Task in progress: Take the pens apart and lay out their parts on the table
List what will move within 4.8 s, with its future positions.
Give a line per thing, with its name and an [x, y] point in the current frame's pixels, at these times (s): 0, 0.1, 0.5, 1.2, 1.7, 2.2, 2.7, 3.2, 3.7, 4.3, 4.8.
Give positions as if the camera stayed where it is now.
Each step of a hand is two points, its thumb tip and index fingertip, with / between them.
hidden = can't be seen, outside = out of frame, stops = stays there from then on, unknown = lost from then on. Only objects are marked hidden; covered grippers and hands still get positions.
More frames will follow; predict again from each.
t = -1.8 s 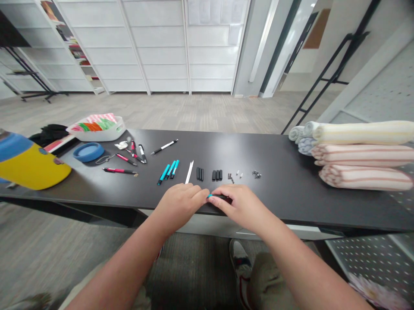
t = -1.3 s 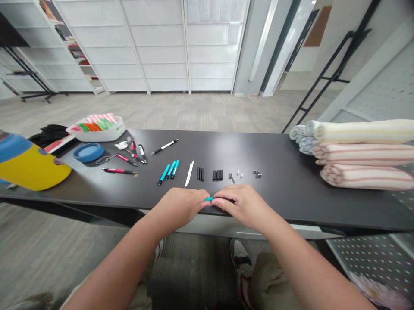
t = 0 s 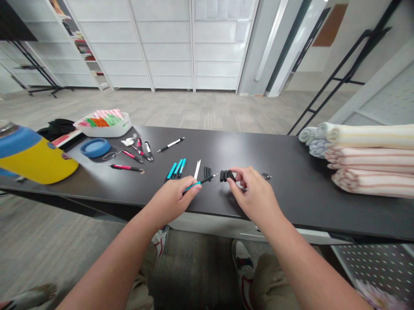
teal pen barrel: [193, 185] [192, 184] [187, 182] [187, 183] [199, 189] [219, 198] [218, 200] [215, 196] stops
black rubber pen grip: [231, 176] [227, 176] [218, 173] stops
thin black pen tube: [207, 179] [206, 176] [201, 171] [202, 173] [211, 186] [217, 190] [222, 193] [228, 197] [223, 196] [227, 195] [226, 195]
left hand: [200, 187]/[192, 197] [199, 185]/[193, 194] [194, 181]/[192, 187] [196, 182]/[193, 189] [201, 193]/[199, 193] [215, 203]/[214, 197] [218, 205]/[207, 204] [214, 203]/[206, 200] stops
right hand: [231, 181]/[229, 173] [226, 181]/[226, 171] [214, 176]/[215, 171] [215, 179]/[217, 171] [220, 182]/[217, 179] [223, 201]/[223, 206] [224, 204]/[223, 204] [225, 200]/[224, 199] [224, 197]/[222, 200] [225, 199]/[223, 197] [224, 198]/[222, 193]

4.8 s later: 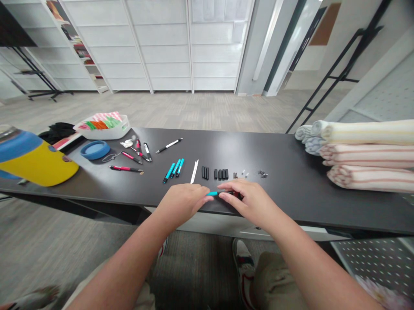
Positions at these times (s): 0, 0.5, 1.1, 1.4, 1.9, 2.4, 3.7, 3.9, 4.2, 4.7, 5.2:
teal pen barrel: [212, 194] [212, 195] [208, 190] [200, 185] [194, 186] hidden hidden hidden hidden hidden hidden
thin black pen tube: [224, 193] [224, 194] [226, 190] [228, 185] [226, 183] [229, 179] [209, 178] [210, 179] [210, 178] [209, 177] [206, 175]
white ink refill: hidden hidden [217, 190] [212, 185] [206, 184] [206, 181] [202, 174] stops
left hand: [210, 200]/[205, 196] [210, 200]/[204, 198] [206, 195]/[202, 196] [197, 190]/[202, 184] [198, 189]/[194, 189] [194, 187]/[196, 187] [192, 181]/[192, 183] stops
right hand: [221, 196]/[219, 191] [221, 196]/[218, 197] [226, 192]/[223, 191] [228, 188]/[225, 186] [229, 186]/[223, 183] [231, 184]/[226, 180] [209, 193]/[205, 188] [208, 195]/[207, 195] [208, 193]/[206, 194] [208, 192]/[205, 188] [216, 185]/[215, 181]

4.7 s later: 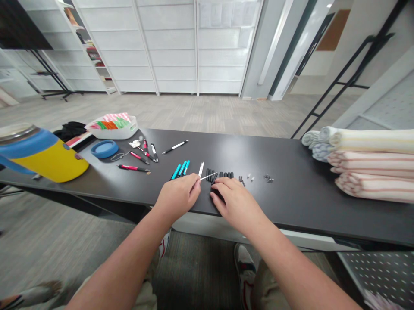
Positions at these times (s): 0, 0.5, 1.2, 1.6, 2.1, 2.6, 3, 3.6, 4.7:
teal pen barrel: hidden hidden hidden hidden hidden [201, 192] [180, 180] [183, 182] [183, 184]
white ink refill: [207, 177] [209, 178] [215, 185] [217, 184] [218, 186] [218, 189] [194, 170] stops
small metal pen spring: hidden hidden [223, 183] [224, 185] [224, 187] [226, 190] [241, 176] [236, 179] [234, 181]
small dark pen plunger: hidden hidden [246, 176] [246, 183] [242, 184] hidden hidden hidden hidden
left hand: [198, 183]/[197, 185] [198, 185]/[199, 185] [202, 191]/[203, 193] [203, 190]/[204, 191] [203, 192]/[204, 193] [205, 193]/[205, 192] [185, 177]/[181, 181] [185, 181]/[183, 183] [184, 183]/[181, 187]
right hand: [213, 194]/[211, 190] [222, 187]/[221, 183] [248, 180]/[245, 181] [251, 187]/[248, 184] [243, 186]/[242, 183] [230, 191]/[226, 188] [245, 181]/[240, 177] [240, 183]/[236, 182] [239, 184]/[235, 184]

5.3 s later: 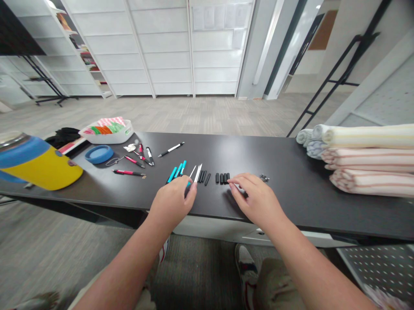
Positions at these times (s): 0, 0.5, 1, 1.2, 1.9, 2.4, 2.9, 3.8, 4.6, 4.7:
teal pen barrel: [188, 186] [223, 192] [218, 200] [218, 194] [215, 187] [221, 181] [214, 178] [208, 177] [163, 174] [162, 173]
left hand: [193, 186]/[191, 187] [216, 198]/[219, 195] [215, 197]/[218, 190] [212, 196]/[212, 193] [217, 189]/[220, 180] [223, 186]/[220, 181] [218, 178]/[212, 174] [211, 175]/[204, 171] [160, 178]/[159, 179] [162, 178]/[161, 179]
right hand: [233, 186]/[229, 186] [225, 196]/[223, 191] [224, 195]/[224, 196] [226, 193]/[223, 194] [222, 193]/[221, 193] [223, 193]/[223, 193] [217, 195]/[219, 190] [252, 183]/[253, 184] stops

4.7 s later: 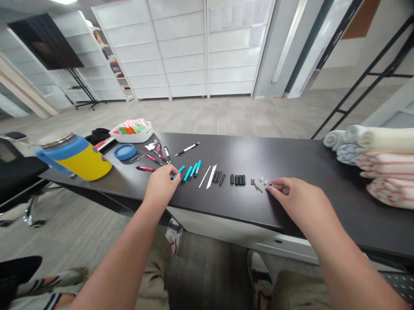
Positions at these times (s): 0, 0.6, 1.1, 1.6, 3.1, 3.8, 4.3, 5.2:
pink pen with black grip: [147, 169] [147, 169] [147, 169] [147, 169] [156, 171] [156, 171] [156, 172] [155, 175]
left hand: [178, 175]/[178, 177] [180, 174]/[179, 176] [182, 172]/[181, 181] [178, 171]/[178, 176] [153, 172]/[156, 171] [153, 172]/[156, 170] [157, 172]/[160, 167] [150, 178]/[158, 174]
right hand: [270, 188]/[272, 186] [270, 189]/[274, 187] [270, 189]/[275, 189] [270, 187]/[273, 190] [255, 190]/[260, 196] [254, 190]/[259, 198] stops

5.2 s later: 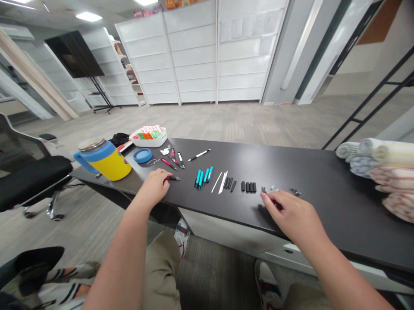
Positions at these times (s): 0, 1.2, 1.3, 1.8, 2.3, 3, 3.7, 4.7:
pink pen with black grip: [169, 177] [246, 205] [243, 203] [238, 202] stops
silver pen tip cone: [178, 179] hidden hidden hidden [252, 203] [258, 199] [300, 194] hidden
left hand: [166, 180]/[172, 176] [244, 212]/[241, 204] [242, 210]/[238, 204] [235, 207]/[232, 203] stops
right hand: [263, 196]/[268, 205] [257, 201]/[264, 217] [255, 203]/[257, 215] [251, 205]/[246, 204] [251, 206]/[248, 202] [263, 200]/[256, 198] [304, 198]/[303, 196] [279, 194]/[278, 191]

